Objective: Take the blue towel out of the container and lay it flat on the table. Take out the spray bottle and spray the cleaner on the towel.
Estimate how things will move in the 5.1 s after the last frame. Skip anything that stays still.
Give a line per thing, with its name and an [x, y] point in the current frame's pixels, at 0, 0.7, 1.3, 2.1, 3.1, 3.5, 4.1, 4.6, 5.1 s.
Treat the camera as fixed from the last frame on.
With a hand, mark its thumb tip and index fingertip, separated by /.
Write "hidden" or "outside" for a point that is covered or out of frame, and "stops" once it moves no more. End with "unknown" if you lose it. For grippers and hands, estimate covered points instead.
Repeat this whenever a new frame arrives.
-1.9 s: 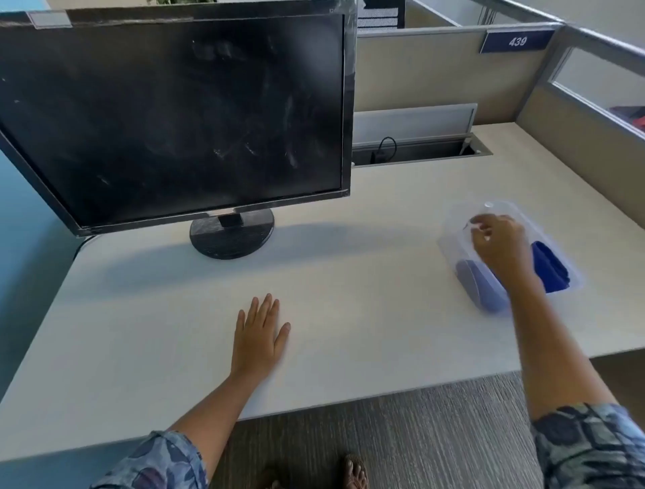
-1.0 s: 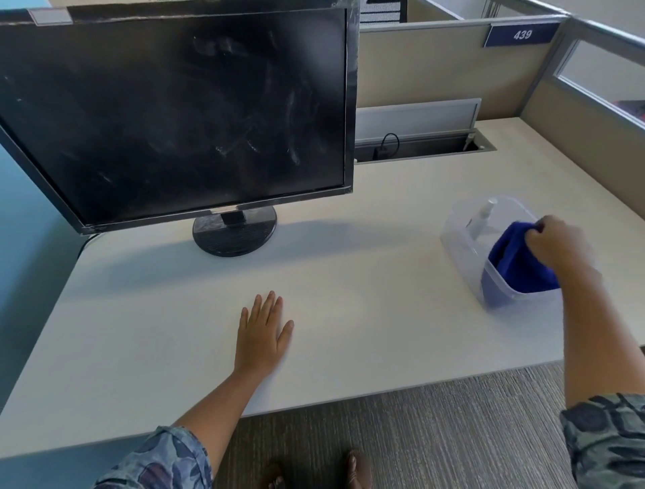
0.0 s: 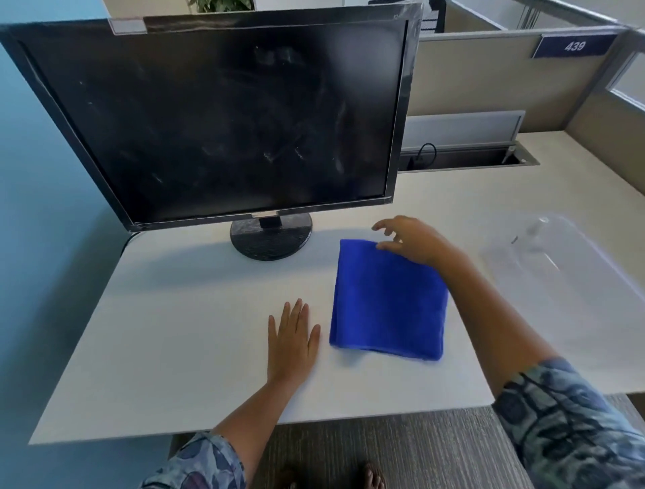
blue towel: [389, 299] [373, 318] stops
small white spray bottle: [530, 234] [530, 234] [530, 234] [530, 235] [356, 295] [350, 297] [348, 295] [346, 300] [344, 300]
small clear bottle cap: hidden hidden hidden hidden [372, 264] [362, 276] [359, 273] [437, 222] [462, 267]
left hand: [314, 326]/[304, 306] [323, 327]/[318, 299] [327, 332]/[324, 304] [330, 332]/[325, 305] [329, 320]/[325, 295] [361, 300]/[348, 281] [357, 298]/[340, 277] [355, 303]/[337, 280] [355, 304]/[339, 282]
right hand: [377, 247]/[373, 234] [338, 314]/[344, 285] [372, 297]/[382, 272] [539, 229]/[548, 216] [370, 268]/[368, 262] [357, 272]/[353, 280] [356, 272]/[347, 278] [435, 221]/[433, 228] [457, 262]/[467, 259]

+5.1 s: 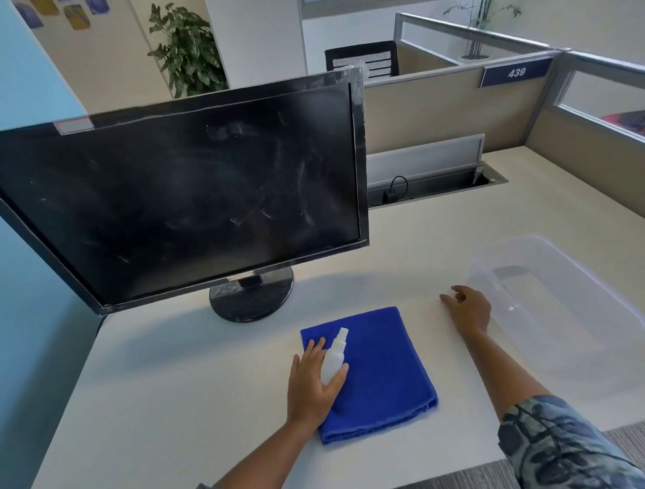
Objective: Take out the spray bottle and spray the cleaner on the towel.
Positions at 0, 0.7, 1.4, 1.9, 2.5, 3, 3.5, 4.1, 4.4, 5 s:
small white spray bottle: [334, 357] [335, 356] [338, 364] [339, 362] [350, 366] [354, 361] [360, 375] [378, 410] [391, 410] [414, 378]
left hand: [345, 362]/[326, 337] [344, 359]/[335, 346] [347, 373]/[331, 365] [347, 379]/[328, 356] [316, 380]/[308, 353] [315, 379]/[308, 353] [318, 383]/[308, 352] [327, 404]/[315, 358] stops
right hand: [444, 296]/[454, 290] [338, 336]/[330, 344] [345, 336]/[343, 336] [329, 341]/[329, 352] [326, 318]/[331, 353] [327, 328]/[332, 350] [332, 339]/[340, 365] [354, 371]/[359, 397] [364, 368]/[372, 398] [391, 338]/[397, 362]

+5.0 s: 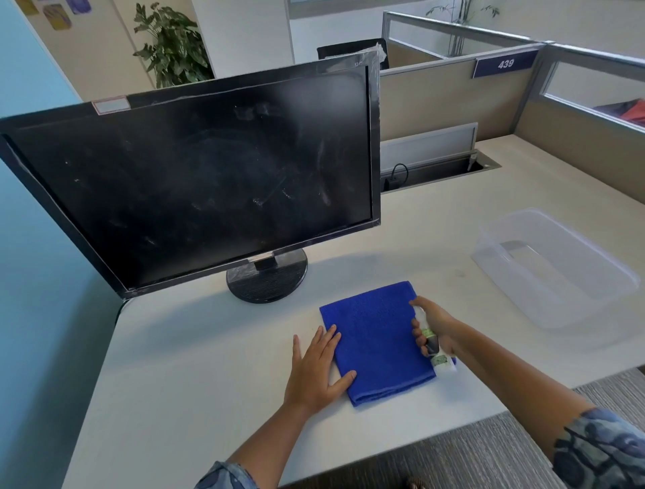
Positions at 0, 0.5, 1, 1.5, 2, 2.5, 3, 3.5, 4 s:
small white spray bottle: [432, 341] [401, 330] [383, 350] [379, 369] [413, 373] [444, 361] [460, 298] [489, 276] [488, 276]
right hand: [408, 307]/[417, 326] [378, 299]/[383, 315] [355, 319]/[363, 339] [350, 337]/[359, 359] [379, 342]/[390, 362] [409, 333]/[426, 353] [430, 278]/[442, 290] [470, 261]/[477, 259] [467, 259]/[504, 235]

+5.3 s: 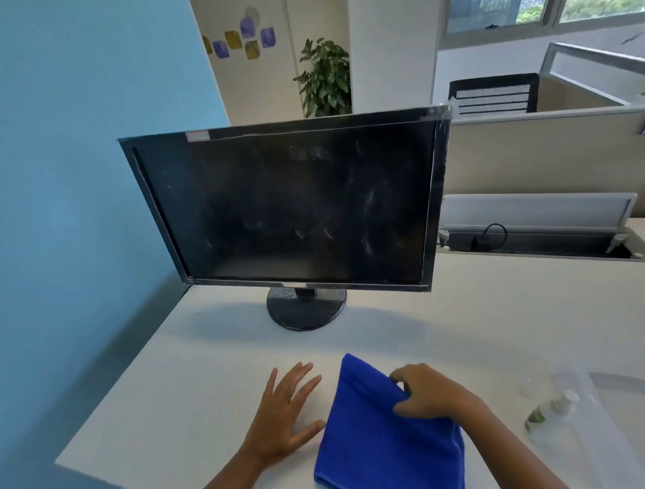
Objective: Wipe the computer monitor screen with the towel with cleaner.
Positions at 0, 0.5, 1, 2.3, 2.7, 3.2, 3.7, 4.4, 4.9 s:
blue towel: [388, 434] [328, 359] [350, 231] [306, 213] [269, 215] [299, 193] [363, 189] [212, 199] [238, 275]
left hand: [322, 410]/[317, 369] [182, 190]/[186, 170] [161, 150]/[166, 129] [159, 152]/[165, 132] [158, 151]/[166, 131] [156, 148]/[167, 132] [149, 141]/[165, 131] [146, 142]/[163, 130] [144, 139]/[163, 129]
right hand: [396, 408]/[392, 402] [397, 359]/[391, 341] [315, 217]/[345, 197] [267, 195]/[305, 178] [229, 201]/[246, 175] [265, 183]/[294, 147] [329, 159]/[380, 149] [154, 198]/[163, 170] [194, 294]/[186, 267]

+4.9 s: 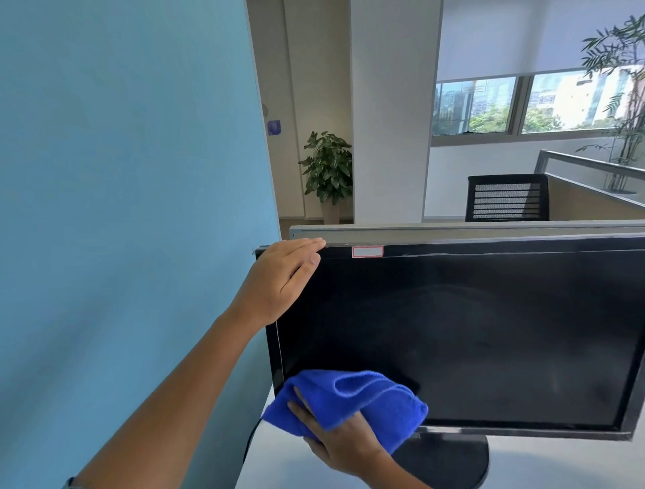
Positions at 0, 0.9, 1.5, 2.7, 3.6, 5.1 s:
blue towel: [348, 408] [506, 328] [489, 410] [512, 357] [597, 323] [334, 364]
left hand: [313, 256]/[323, 241] [319, 264]/[321, 244] [320, 262]/[322, 244] [325, 263]/[322, 243] [328, 263]/[321, 244] [327, 269]/[321, 245]
right hand: [303, 446]/[291, 403] [464, 306]/[500, 278] [439, 378]/[480, 364] [473, 337]/[523, 310] [560, 287]/[628, 263] [286, 369]/[286, 331]

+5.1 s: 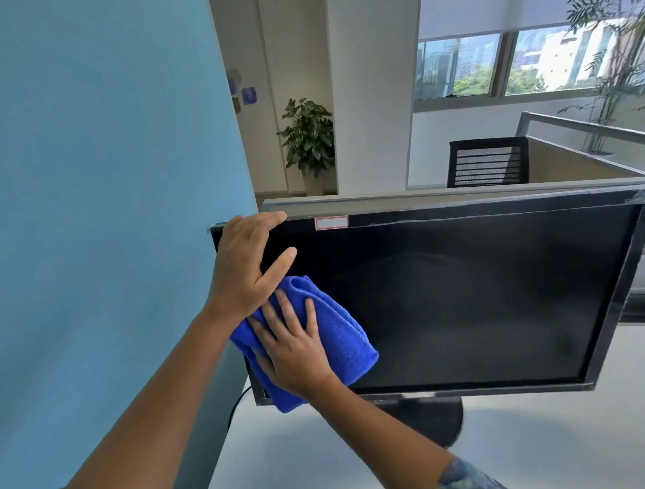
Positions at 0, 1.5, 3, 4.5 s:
blue towel: [307, 341] [568, 423] [501, 300] outside
left hand: [289, 244]/[283, 219] [293, 245]/[283, 219] [292, 245]/[283, 219] [380, 284]/[363, 241]
right hand: [258, 349]/[255, 310] [569, 399]/[576, 393] [427, 257]/[508, 236] outside

